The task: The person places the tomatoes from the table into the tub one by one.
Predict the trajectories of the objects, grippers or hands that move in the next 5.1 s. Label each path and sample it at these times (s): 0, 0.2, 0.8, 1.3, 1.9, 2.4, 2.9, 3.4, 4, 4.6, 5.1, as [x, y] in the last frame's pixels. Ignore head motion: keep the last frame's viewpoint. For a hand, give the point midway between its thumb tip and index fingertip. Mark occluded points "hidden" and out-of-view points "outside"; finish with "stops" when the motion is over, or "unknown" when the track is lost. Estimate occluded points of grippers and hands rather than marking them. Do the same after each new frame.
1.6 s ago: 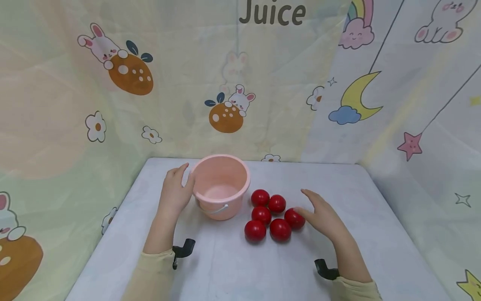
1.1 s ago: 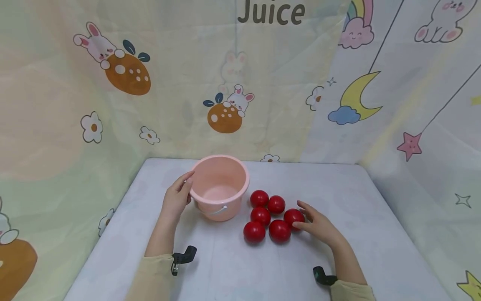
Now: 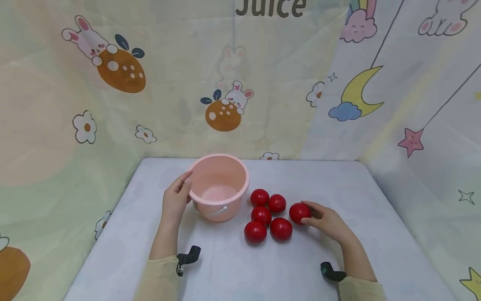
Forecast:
red tomato: [300, 213] [304, 203] [272, 156] [235, 149] [206, 157] [206, 172] [204, 186] [212, 195] stops
right hand: [304, 212] [309, 200] [277, 153] [238, 146] [209, 154] [205, 169] [198, 183] [200, 184] [208, 169] [270, 165] [279, 199]

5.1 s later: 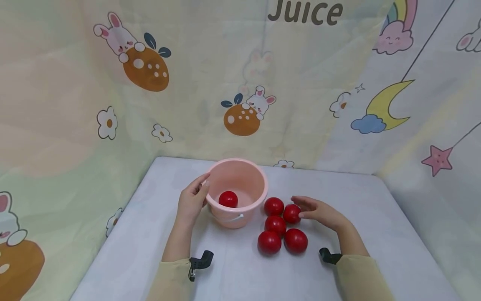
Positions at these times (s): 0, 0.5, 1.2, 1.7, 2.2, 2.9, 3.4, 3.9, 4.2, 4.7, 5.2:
red tomato: [292, 214] [293, 216] [294, 216] [295, 213] [297, 191] [281, 162] [252, 155] [223, 173] [219, 185] [220, 197] [226, 197]
right hand: [296, 208] [295, 215] [295, 215] [297, 212] [300, 189] [283, 160] [252, 154] [223, 172] [218, 183] stops

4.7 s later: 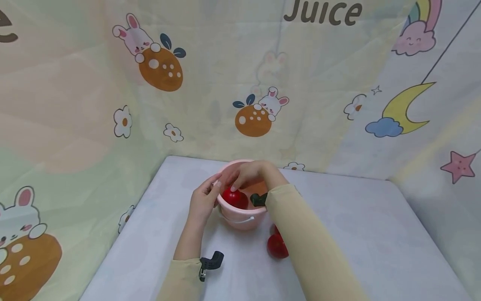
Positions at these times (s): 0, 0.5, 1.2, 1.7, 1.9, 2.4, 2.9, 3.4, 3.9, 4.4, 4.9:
red tomato: [285, 210] [285, 210] [285, 210] [285, 210] [285, 210] [285, 210] [284, 209] [284, 209] [286, 205] [293, 191] [287, 162]
right hand: [229, 190] [229, 187] [257, 161] [291, 167] [290, 182] [287, 203] [286, 206] [286, 207] [288, 202] [295, 188] [290, 158]

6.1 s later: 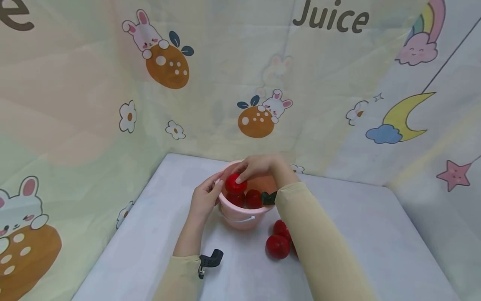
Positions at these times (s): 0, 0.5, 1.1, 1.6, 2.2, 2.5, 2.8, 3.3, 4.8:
red tomato: [236, 184] [234, 191] [238, 198] stops
red tomato: [307, 247] [307, 247] [307, 247] [307, 247] [307, 247] [307, 247] [307, 247] [306, 246] [316, 221]
right hand: [234, 181] [232, 189] [233, 188] [234, 177] [275, 166] [297, 186] [305, 222] [304, 240] [316, 220]

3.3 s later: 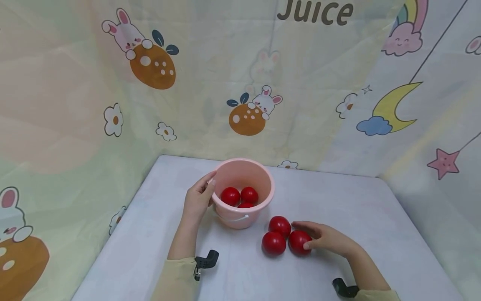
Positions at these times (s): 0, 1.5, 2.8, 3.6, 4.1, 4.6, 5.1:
red tomato: [300, 242] [308, 217] [246, 158] [226, 188] [228, 196] stops
right hand: [299, 236] [309, 216] [246, 156] [223, 187] [225, 190] [225, 190] [232, 172]

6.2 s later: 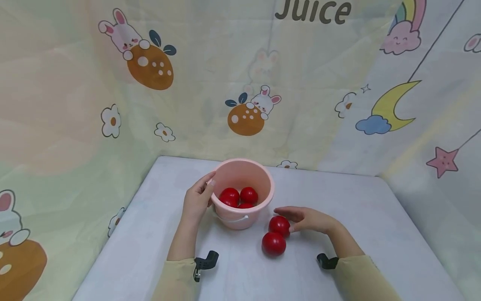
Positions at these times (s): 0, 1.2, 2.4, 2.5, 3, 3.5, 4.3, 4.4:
red tomato: [280, 226] [281, 226] [292, 175] [289, 169] [253, 168] [231, 176] [219, 185] [218, 188]
right hand: [284, 221] [283, 227] [294, 173] [291, 168] [254, 166] [238, 171] [226, 180] [225, 182]

